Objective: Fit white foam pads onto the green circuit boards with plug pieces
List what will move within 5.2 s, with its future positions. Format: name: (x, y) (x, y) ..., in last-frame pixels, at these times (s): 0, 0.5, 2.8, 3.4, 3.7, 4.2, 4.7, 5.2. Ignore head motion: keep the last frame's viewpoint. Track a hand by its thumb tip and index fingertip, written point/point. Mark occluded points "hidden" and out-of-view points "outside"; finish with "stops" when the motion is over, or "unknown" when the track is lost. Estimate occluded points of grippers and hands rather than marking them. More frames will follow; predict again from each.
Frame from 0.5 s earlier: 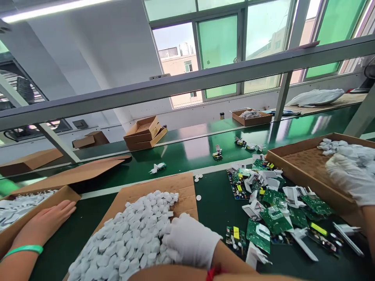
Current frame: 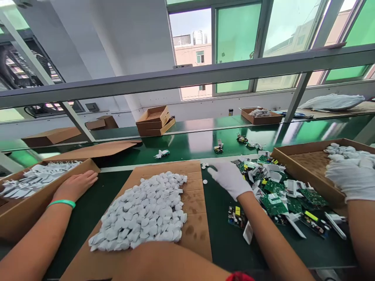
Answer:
row of green circuit boards with plugs: hidden hidden hidden (233, 184) (221, 192) (217, 196) (220, 195) (220, 191)
left hand: (88, 184)/(102, 180) (248, 264)/(248, 255) (188, 206)/(200, 202) (200, 199)/(209, 185) (206, 196)/(203, 193) (204, 195)/(200, 186) (202, 199)/(200, 207) (204, 197)/(205, 197)
right hand: (211, 168)/(210, 168) (236, 167)/(237, 164) (229, 162)/(222, 152) unknown

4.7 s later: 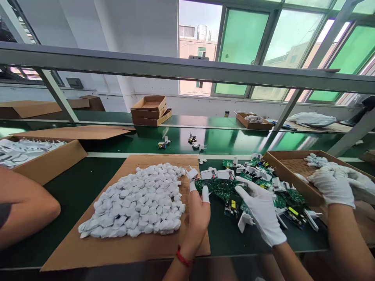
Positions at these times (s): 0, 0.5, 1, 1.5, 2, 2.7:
row of green circuit boards with plugs: (220, 188) (221, 185) (246, 177) (244, 180) (232, 178) hidden
green circuit board with white plug: hidden hidden hidden hidden (217, 177) (164, 151)
left hand: (204, 191)/(202, 198) (205, 189)/(207, 189) (221, 175)/(219, 172) (242, 181)/(239, 172) (222, 181)/(223, 182) (161, 145)/(166, 141)
right hand: (237, 186)/(235, 178) (234, 183)/(233, 178) (259, 182)/(257, 178) (250, 185)/(250, 178) (232, 182)/(234, 178) (185, 183)/(179, 180)

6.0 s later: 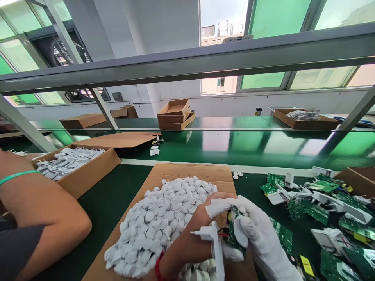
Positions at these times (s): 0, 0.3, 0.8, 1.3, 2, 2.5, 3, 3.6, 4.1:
green circuit board with white plug: (236, 230) (231, 223) (233, 224) (239, 236) (182, 178) (193, 182) (203, 190) (219, 212) (221, 218)
white foam pad: (240, 232) (236, 225) (239, 224) (247, 239) (180, 174) hidden hidden hidden hidden
white foam pad: hidden hidden hidden hidden hidden hidden (221, 236) (243, 199) (237, 211)
left hand: (247, 256)/(245, 204) (242, 240)/(240, 200) (224, 218)/(235, 203) (239, 232)/(244, 213) (172, 166)/(186, 167) (207, 186)/(203, 189) (206, 198)/(199, 170) (228, 232)/(222, 183) (236, 240)/(229, 187)
right hand: (241, 216)/(229, 217) (239, 230)/(218, 207) (236, 217)/(225, 196) (245, 207)/(223, 199) (227, 260)/(217, 255) (227, 250)/(217, 244) (236, 254)/(225, 260) (239, 203)/(236, 189) (234, 219)/(226, 199)

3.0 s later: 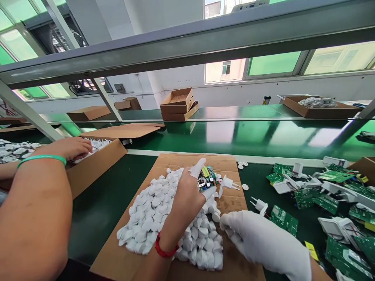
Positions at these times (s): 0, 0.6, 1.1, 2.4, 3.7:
green circuit board with white plug: (207, 179) (224, 199) (229, 205) (228, 247) (225, 246)
white foam pad: (224, 221) (248, 187) (242, 199) (258, 250) hidden
left hand: (210, 186)/(203, 159) (232, 218)/(227, 171) (240, 225)/(234, 175) outside/(242, 180) outside/(239, 177)
right hand: (239, 237)/(229, 242) (244, 191)/(241, 178) (239, 206)/(231, 187) outside/(234, 258) unknown

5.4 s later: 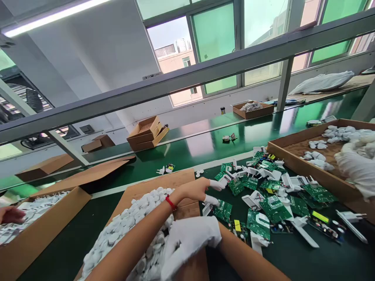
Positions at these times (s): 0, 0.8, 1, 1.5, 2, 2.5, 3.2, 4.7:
green circuit board with white plug: (222, 210) (150, 182) (151, 193) (152, 201) (162, 213) (166, 215) (162, 215) (173, 199)
white foam pad: hidden hidden hidden hidden hidden hidden (167, 215) (178, 199)
left hand: (216, 206)/(222, 189) (155, 189)/(147, 171) (155, 199)/(149, 179) (157, 208)/(154, 185) (170, 222)/(165, 188) (170, 218)/(169, 196) (171, 227)/(161, 191) (169, 213)/(169, 189)
right hand: (162, 221)/(163, 218) (173, 228)/(173, 220) (160, 242)/(151, 226) (167, 227)/(160, 228) (170, 214)/(161, 209) (162, 212)/(166, 209) (160, 214)/(167, 219) (172, 200)/(176, 186)

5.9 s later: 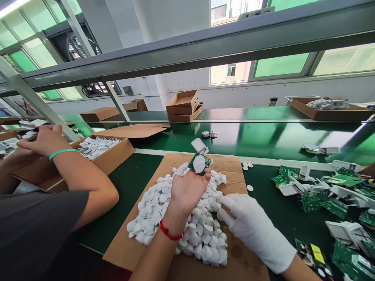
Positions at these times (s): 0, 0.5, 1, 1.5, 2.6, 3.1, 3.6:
green circuit board with white plug: (199, 164) (207, 164) (208, 169) (211, 173) (230, 197) (230, 196) (236, 204)
white foam pad: (199, 164) (207, 164) (208, 169) (212, 173) hidden hidden hidden
white foam pad: hidden hidden (227, 198) (232, 194) (254, 196) hidden hidden
left hand: (192, 162)/(201, 154) (202, 162)/(210, 155) (200, 165)/(211, 160) (208, 166)/(215, 169) (233, 208)/(238, 174) (237, 210)/(231, 168) (247, 231)/(233, 168)
right hand: (224, 206)/(221, 208) (226, 212)/(216, 209) (220, 202)/(224, 205) (228, 189)/(231, 187) (246, 191)/(247, 186) (246, 192)/(233, 177) (252, 201)/(248, 199)

